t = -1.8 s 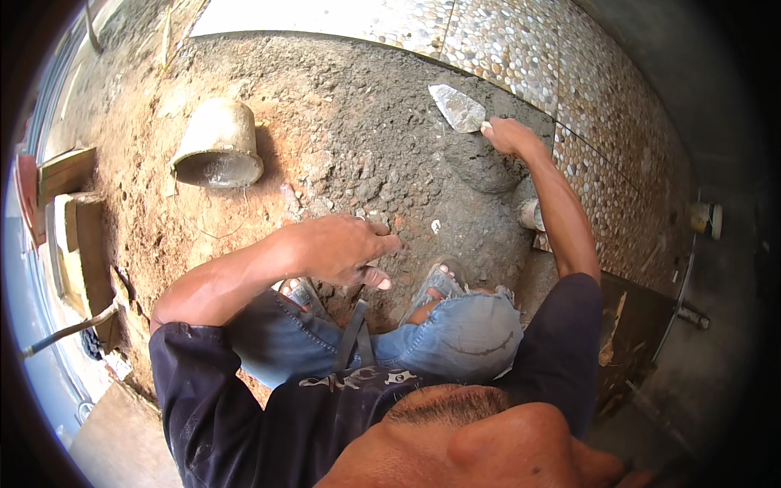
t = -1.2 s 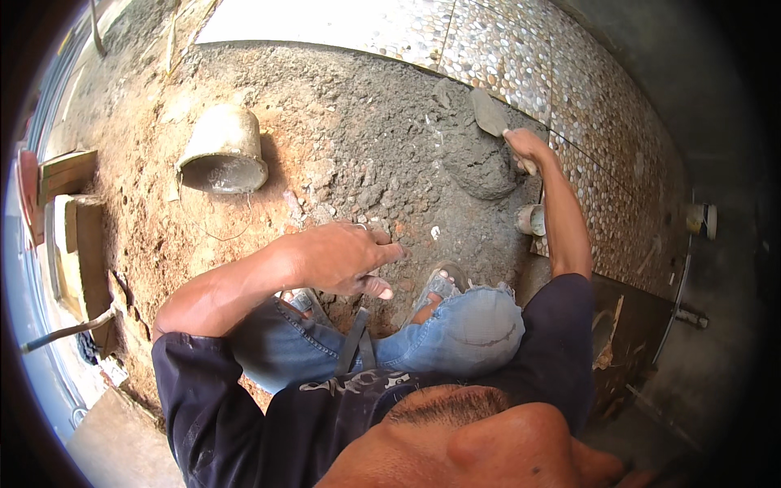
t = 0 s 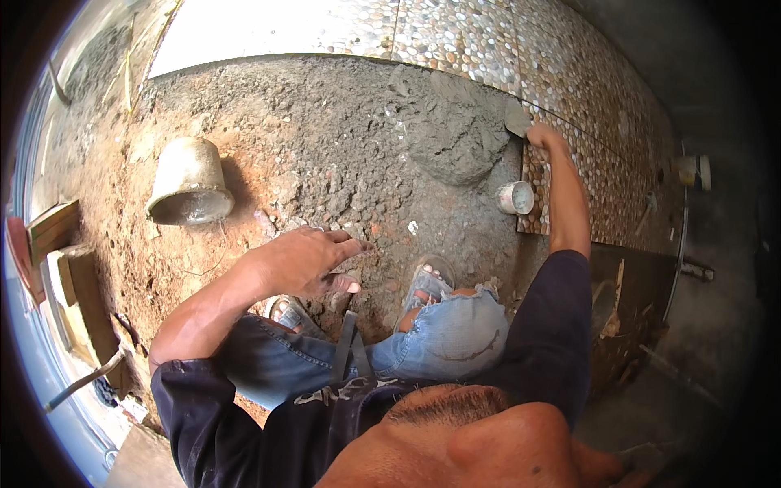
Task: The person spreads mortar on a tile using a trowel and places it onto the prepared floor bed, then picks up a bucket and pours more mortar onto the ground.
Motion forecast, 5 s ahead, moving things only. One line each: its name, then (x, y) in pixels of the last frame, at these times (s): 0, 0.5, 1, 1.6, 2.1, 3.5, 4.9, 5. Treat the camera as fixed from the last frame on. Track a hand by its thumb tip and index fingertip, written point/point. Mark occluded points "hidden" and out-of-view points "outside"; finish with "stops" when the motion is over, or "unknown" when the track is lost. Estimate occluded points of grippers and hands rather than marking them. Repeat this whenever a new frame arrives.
metal trowel with wooden handle: (517, 121) (492, 124) (485, 105) (461, 101) (408, 88) (423, 108) (509, 151) (511, 151)
left hand: (359, 292)/(363, 246) (360, 297)/(369, 248) (354, 296)/(360, 248) (354, 318)/(366, 270) (366, 303)/(369, 261) (357, 304)/(362, 259) (359, 293)/(360, 247) (359, 292)/(361, 247)
right hand: (526, 133)/(532, 134) (493, 116)/(497, 131) (503, 111)/(511, 116) (466, 100)/(470, 111) (421, 96)/(434, 98) (450, 123)/(461, 119) (524, 175)/(531, 177) (526, 174)/(532, 176)

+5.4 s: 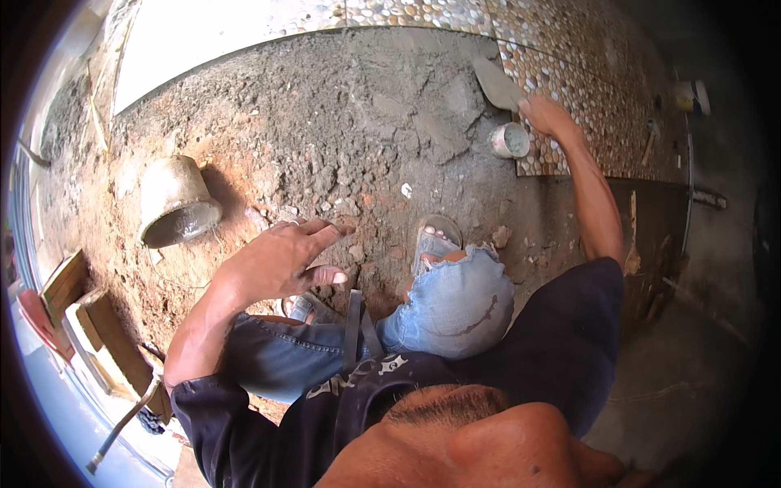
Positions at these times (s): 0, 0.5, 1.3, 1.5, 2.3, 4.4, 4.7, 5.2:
metal trowel with wooden handle: (502, 88) (486, 93) (484, 134) (487, 144) (474, 137) (463, 104) (450, 86) (427, 83)
right hand: (517, 104)/(527, 108) (503, 105)/(511, 109) (506, 142)/(513, 157) (507, 153)/(513, 167) (493, 152)/(494, 163) (481, 97)/(474, 110) (466, 90)/(457, 104) (444, 78)/(440, 95)

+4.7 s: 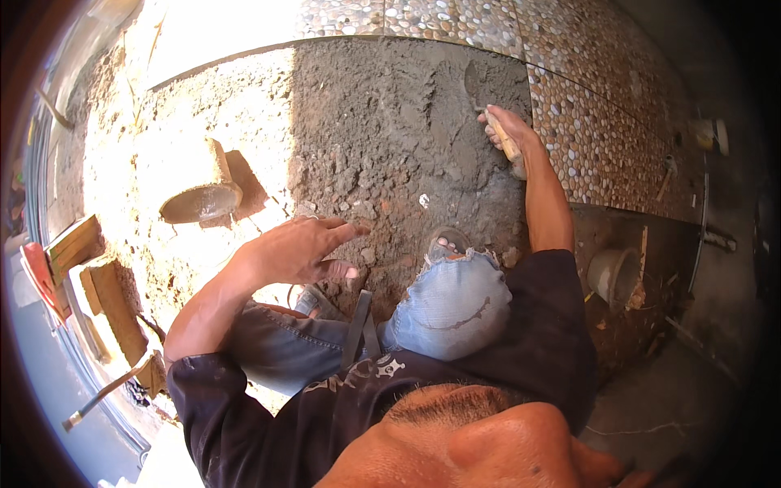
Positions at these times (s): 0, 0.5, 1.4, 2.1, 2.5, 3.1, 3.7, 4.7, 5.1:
metal trowel with wooden handle: (478, 104) (456, 98) (499, 87) (417, 83) (360, 92) (412, 47) (447, 67) (431, 124) (458, 101)
left hand: (360, 278)/(364, 229) (356, 280)/(360, 230) (349, 292)/(356, 239) (363, 293)/(372, 244) (368, 281)/(375, 234) (363, 292)/(372, 243) (356, 291)/(367, 240) (359, 298)/(372, 252) (356, 291)/(368, 241)
right hand: (493, 109)/(483, 122) (473, 96)/(467, 112) (497, 101)/(502, 105) (418, 84)/(416, 99) (377, 101)/(388, 112) (448, 62)/(454, 60) (467, 81)/(475, 83) (456, 124)/(466, 138) (478, 107)/(484, 121)

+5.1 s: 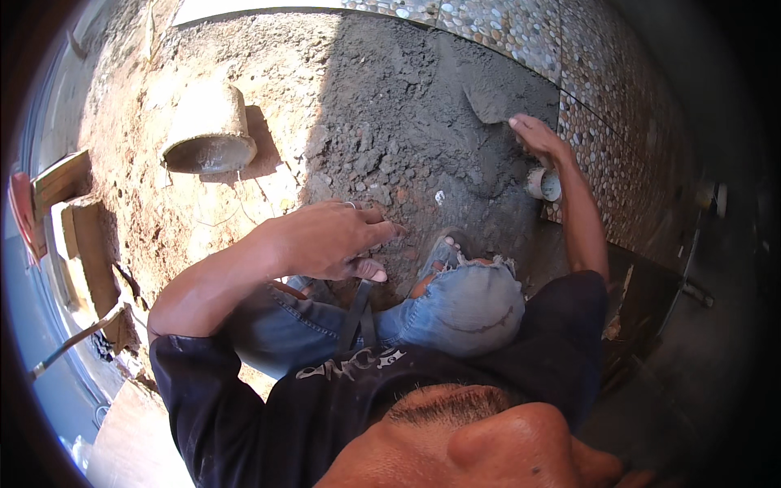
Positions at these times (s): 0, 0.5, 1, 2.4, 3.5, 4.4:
metal trowel with wooden handle: (492, 109) (471, 177) (450, 187) (496, 166) (521, 157) (529, 111)
left hand: (380, 278)/(397, 229) (384, 264)/(394, 216) (389, 264)/(392, 216) (384, 252)/(388, 208) (394, 229)/(395, 195) (394, 227)/(395, 192)
right hand: (511, 120)/(512, 133) (502, 180)/(510, 186) (483, 192)/(491, 195) (491, 190)/(489, 198) (519, 157)/(506, 158) (531, 118)/(527, 126)

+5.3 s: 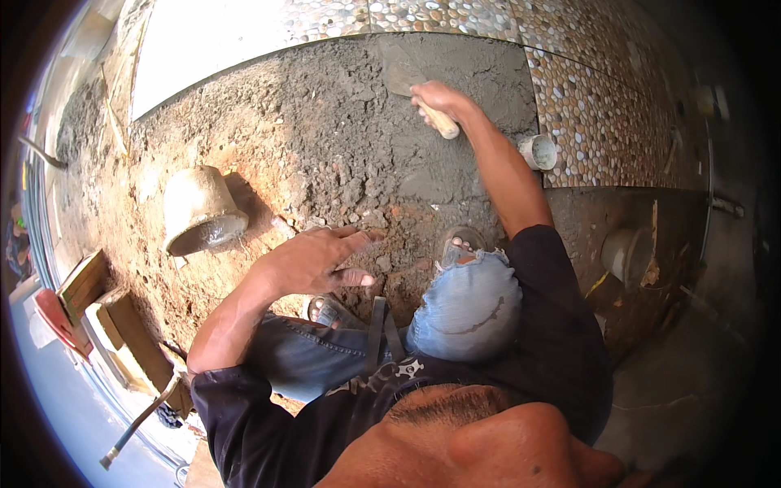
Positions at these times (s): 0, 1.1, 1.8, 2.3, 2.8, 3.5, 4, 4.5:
metal trowel with wooden handle: (404, 82) (532, 252) (554, 262) stops
left hand: (375, 284)/(378, 237) (371, 275)/(363, 257) (502, 299)/(513, 311) (458, 411)/(442, 382) (352, 478)/(346, 451) outside (615, 368)/(578, 347) (678, 317)/(646, 301)
right hand: (418, 89)/(418, 102) (522, 273)/(518, 280) (515, 348)/(524, 318) (489, 435)/(484, 420) (499, 483)/(483, 470) (548, 468)/(539, 459) (609, 479)/(599, 467) unknown

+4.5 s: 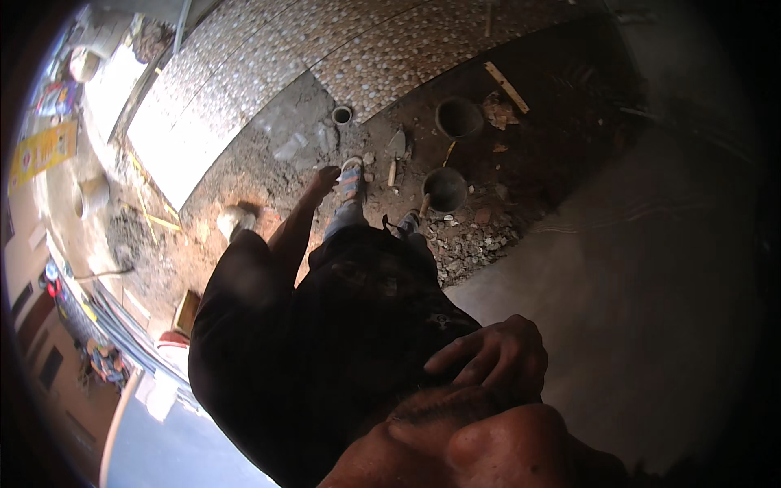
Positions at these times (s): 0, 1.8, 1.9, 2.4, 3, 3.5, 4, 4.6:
left hand: (336, 172)/(336, 170) (363, 326)/(366, 323) (342, 341)/(343, 336) (371, 314)/(373, 304) (277, 289)/(269, 281) (324, 372)/(328, 365) (257, 341)/(260, 335) (232, 354)/(237, 348)
right hand: (503, 414)/(478, 413) (277, 334)/(281, 329) (274, 285)/(279, 278) (218, 305)/(217, 295) (240, 380)/(240, 374) (181, 321)/(183, 317) (170, 305)/(168, 299) (166, 359)/(157, 356)

